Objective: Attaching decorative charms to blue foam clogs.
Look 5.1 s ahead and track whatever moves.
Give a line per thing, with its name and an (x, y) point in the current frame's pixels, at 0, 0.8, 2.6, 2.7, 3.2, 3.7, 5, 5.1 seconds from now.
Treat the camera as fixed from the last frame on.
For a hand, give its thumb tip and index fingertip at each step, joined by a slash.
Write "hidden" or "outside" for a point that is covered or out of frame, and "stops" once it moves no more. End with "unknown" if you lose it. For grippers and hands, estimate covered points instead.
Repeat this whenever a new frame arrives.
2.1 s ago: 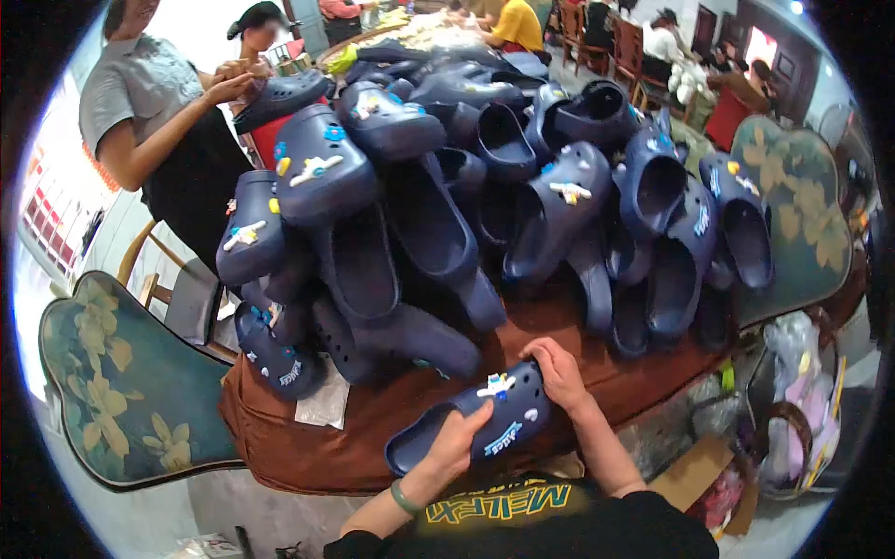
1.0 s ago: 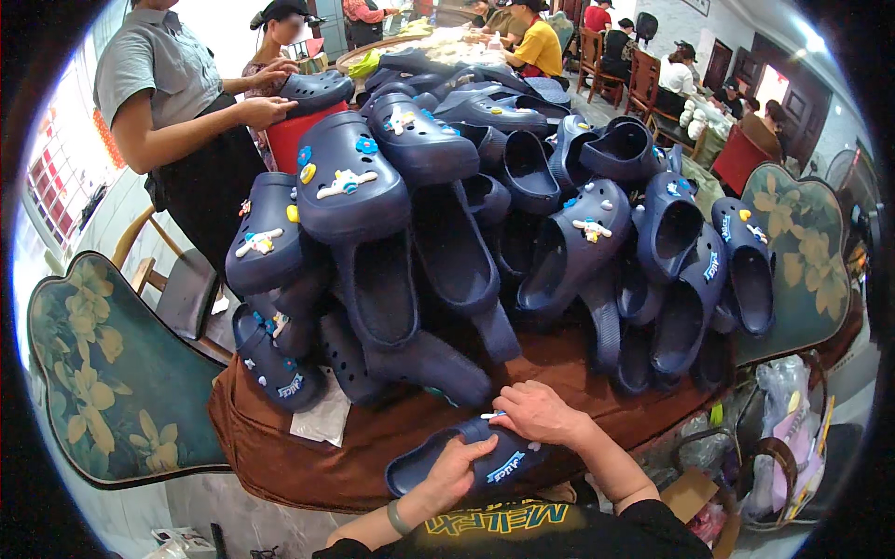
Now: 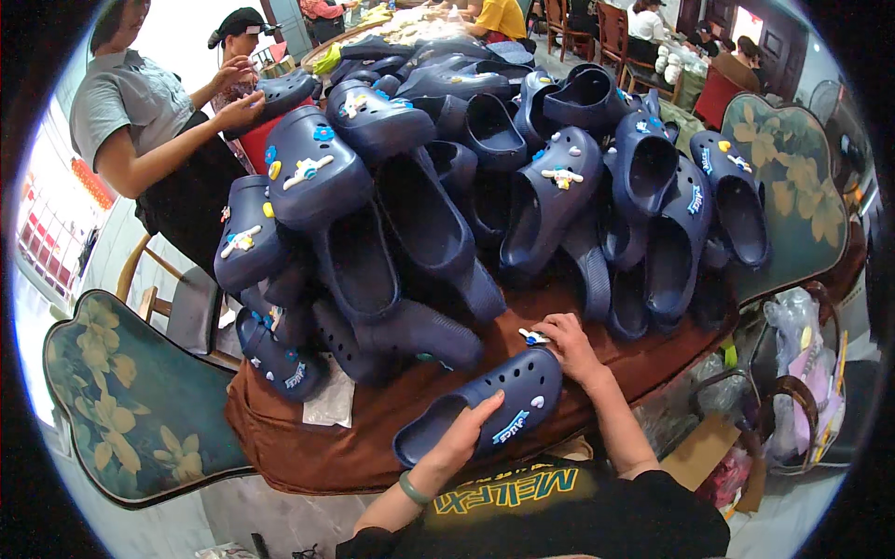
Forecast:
navy foam clog: (480, 411) (476, 398) (475, 391) (475, 395) (473, 391) (476, 392) (484, 397) (484, 398)
blue Alice banner charm: (512, 428) (512, 428) (552, 334) (550, 337) (542, 327) (538, 324) (552, 334) (554, 333)
left hand: (502, 395)/(515, 391) (490, 381)/(508, 386) (492, 406)/(501, 386) (493, 407)/(502, 388) (493, 401)/(503, 384) (493, 395)/(502, 387) (499, 389)/(509, 382) (499, 391)/(509, 383)
right hand: (547, 344)/(539, 326) (531, 411)/(524, 374) (525, 392)/(520, 372) (526, 392)/(521, 375) (558, 341)/(554, 335) (551, 340)/(542, 329) (550, 341)/(549, 325) (551, 340)/(550, 325)

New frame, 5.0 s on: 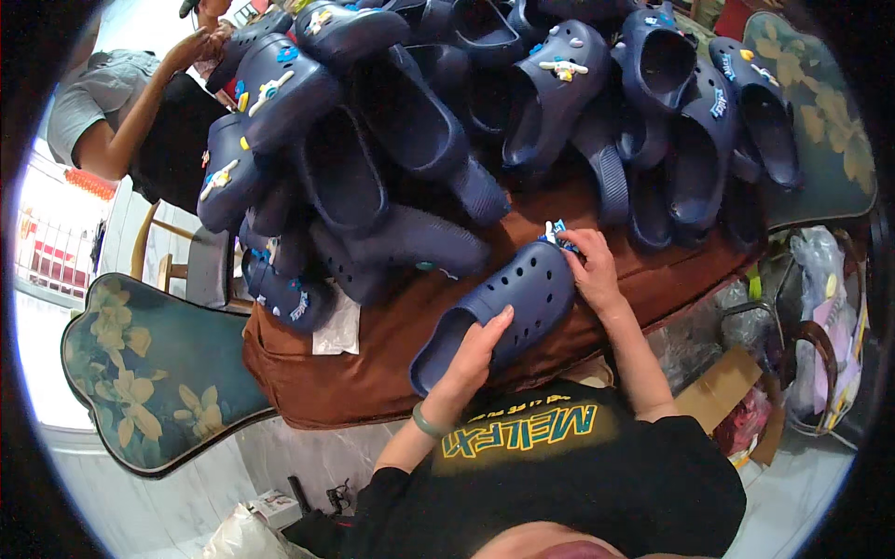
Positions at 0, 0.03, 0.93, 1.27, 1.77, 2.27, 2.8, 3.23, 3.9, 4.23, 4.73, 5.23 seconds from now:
navy foam clog: (495, 316) (496, 316) (495, 315) (494, 316) (498, 310) (498, 322) (486, 330) (476, 336) (476, 336) (476, 336) (479, 333) (486, 354)
white cartoon character charm: (551, 232) (551, 232) (551, 232) (551, 232) (551, 232) (551, 232) (551, 232) (526, 244) (530, 289) (517, 334) (540, 314) (507, 314)
blue Alice banner charm: (566, 245) (568, 243) (561, 235) (558, 241) (550, 235) (583, 242) (571, 238) (559, 246) (538, 261) stops
left hand: (508, 307)/(521, 298) (509, 309)/(521, 300) (508, 338)/(512, 319) (499, 359)/(497, 345) (494, 350)/(495, 328) (511, 327)/(516, 303) (493, 344)/(499, 324) outside/(277, 555) (339, 528)/(368, 520) (484, 373)/(481, 346) (500, 342)/(481, 313) (518, 355)/(516, 319)
right hand: (566, 252)/(563, 234) (567, 252)/(564, 234) (572, 246)/(565, 227) (570, 250)/(565, 233) (560, 243)/(556, 228) (580, 237)/(579, 225) (576, 241)/(576, 226) (553, 245)/(542, 230) (561, 292)/(554, 275) (540, 345)/(539, 327) (565, 321)/(560, 303) (540, 316)/(530, 303)

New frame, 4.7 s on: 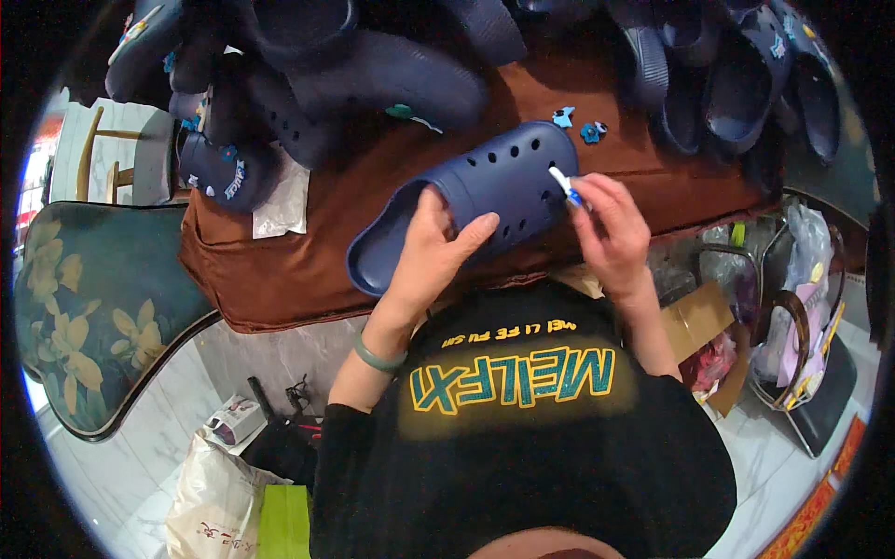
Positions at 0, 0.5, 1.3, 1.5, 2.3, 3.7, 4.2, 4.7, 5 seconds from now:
navy foam clog: (466, 204) (473, 233) (482, 217) (473, 203) (461, 196) (466, 195) (455, 191) stops
white cartoon character charm: (565, 186) (517, 178) (490, 146) stops
blue Alice banner charm: (564, 117) (564, 117) (579, 128) (571, 121) (578, 164) (516, 217) (506, 214) (510, 224) (510, 224)
left hand: (493, 219)/(469, 179) (516, 238)/(514, 192) (501, 236)/(508, 211) (493, 206)/(499, 183) (479, 176)/(500, 172) (503, 227)/(486, 203) (498, 218)/(489, 204) (509, 219)/(509, 205) (511, 222)/(508, 206)
right hand: (574, 205)/(576, 181) (547, 192)/(538, 174) (590, 140)/(591, 126) (571, 136)/(576, 121) (589, 158)/(588, 148) (528, 230)/(540, 214) (523, 229)/(516, 215) (563, 184)/(565, 160) (580, 145)/(572, 120)

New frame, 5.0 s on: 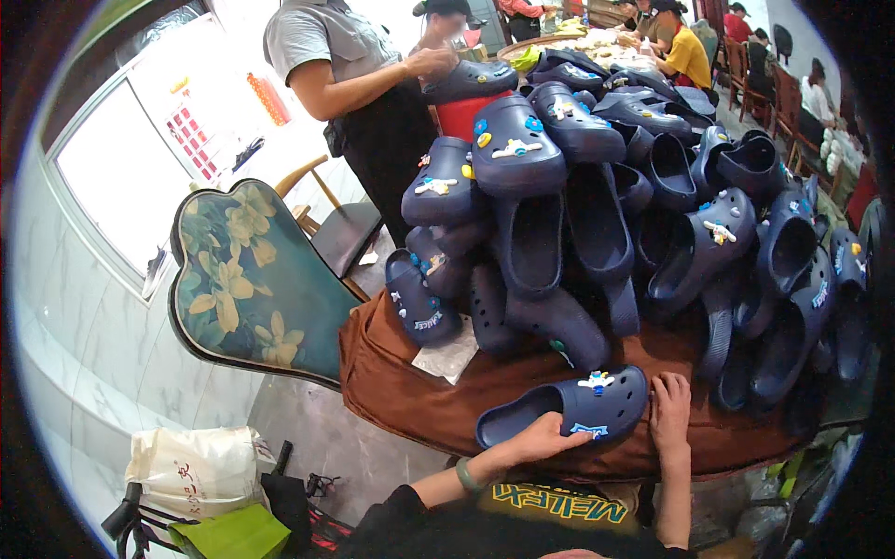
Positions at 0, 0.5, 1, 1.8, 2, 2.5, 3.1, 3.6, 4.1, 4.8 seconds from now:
blue flower charm: (671, 391) (668, 397) (666, 402) (619, 386) (621, 384) (622, 385) (622, 386) (619, 387) (623, 381) (627, 373)
left hand: (589, 438)/(592, 429) (584, 448)/(583, 440) (584, 439)/(584, 435) (585, 445)/(585, 443) (585, 445)/(584, 443) (584, 446)/(581, 443) (586, 446)/(578, 448) (584, 445)/(583, 442) (585, 406)/(596, 412) (572, 372)/(599, 384)
right hand: (658, 399)/(659, 380) (660, 404)/(662, 382) (659, 409)/(670, 397) (624, 409)/(626, 391) (625, 417)/(629, 388) (625, 392)/(632, 380) (621, 398)/(619, 375) (627, 399)/(625, 383) (628, 392)/(628, 375) (635, 382)/(638, 368)

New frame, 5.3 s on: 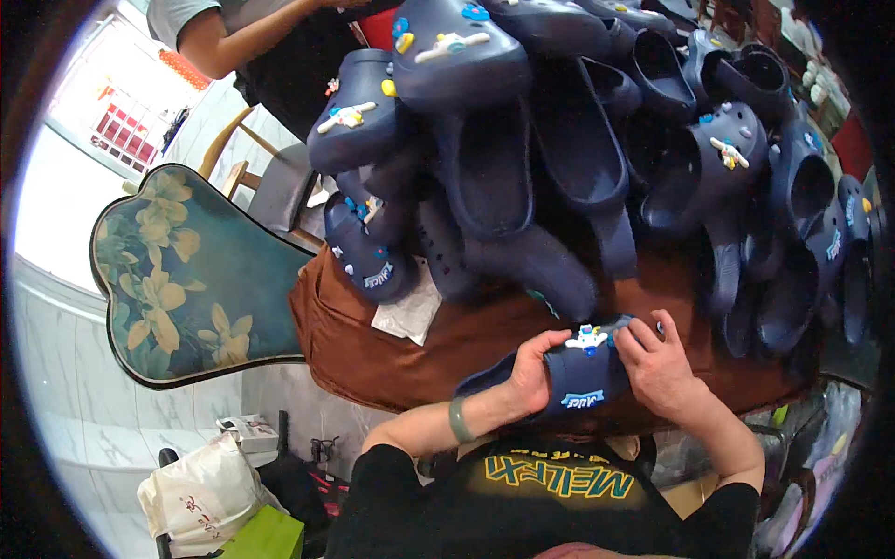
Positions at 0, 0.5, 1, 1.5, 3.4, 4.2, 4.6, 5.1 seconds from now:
navy foam clog: (552, 377) (558, 375) (563, 376) (564, 370) (554, 383) (558, 368) (567, 365) (561, 371)
small lilac heart charm: hidden hidden hidden hidden (619, 387) (620, 371) stops
left hand: (563, 330)/(592, 337) (563, 323)/(589, 328) (553, 318)/(591, 326) (564, 319)/(596, 330) (583, 379)/(594, 369) (574, 373)/(587, 368) stops
right hand: (631, 366)/(624, 343) (625, 350)/(625, 333) (626, 342)/(627, 330) (626, 358)/(626, 347) (616, 379)/(625, 371) (608, 383)/(613, 371) (609, 367)/(638, 334) (606, 368)/(633, 334)

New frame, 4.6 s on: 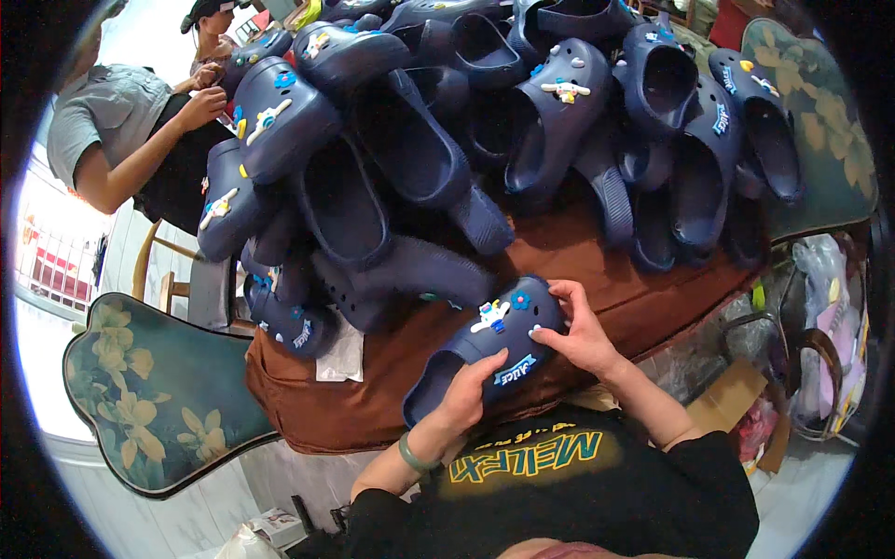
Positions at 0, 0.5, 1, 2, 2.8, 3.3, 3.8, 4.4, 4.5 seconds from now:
navy foam clog: (487, 349) (481, 357) (546, 313) (540, 2) (500, 30) stops
small lilac heart charm: (536, 330) (533, 335) (578, 291) hidden hidden hidden hidden hidden hidden
navy foam clog: (659, 80) (659, 80) (659, 80) (659, 80) (663, 75) (547, 329) (512, 349) stops
blue flower charm: hidden hidden hidden hidden (682, 29) (682, 29) (568, 318) hidden hidden
left hand: (502, 350)/(515, 341) (502, 355)/(512, 341) (535, 345)/(558, 329) (501, 371)/(495, 346) (506, 371)/(505, 351) (515, 378)/(511, 327) (497, 372)/(503, 361) (538, 357)/(543, 333) (537, 360)/(545, 335)
right hand: (535, 334)/(549, 293) (533, 336)/(545, 295) (575, 378)/(605, 303) (537, 18)/(541, 20) (707, 79)/(704, 59) (601, 333)/(606, 298) (566, 331)/(554, 299) (558, 302)/(554, 296) (571, 288)/(563, 286)

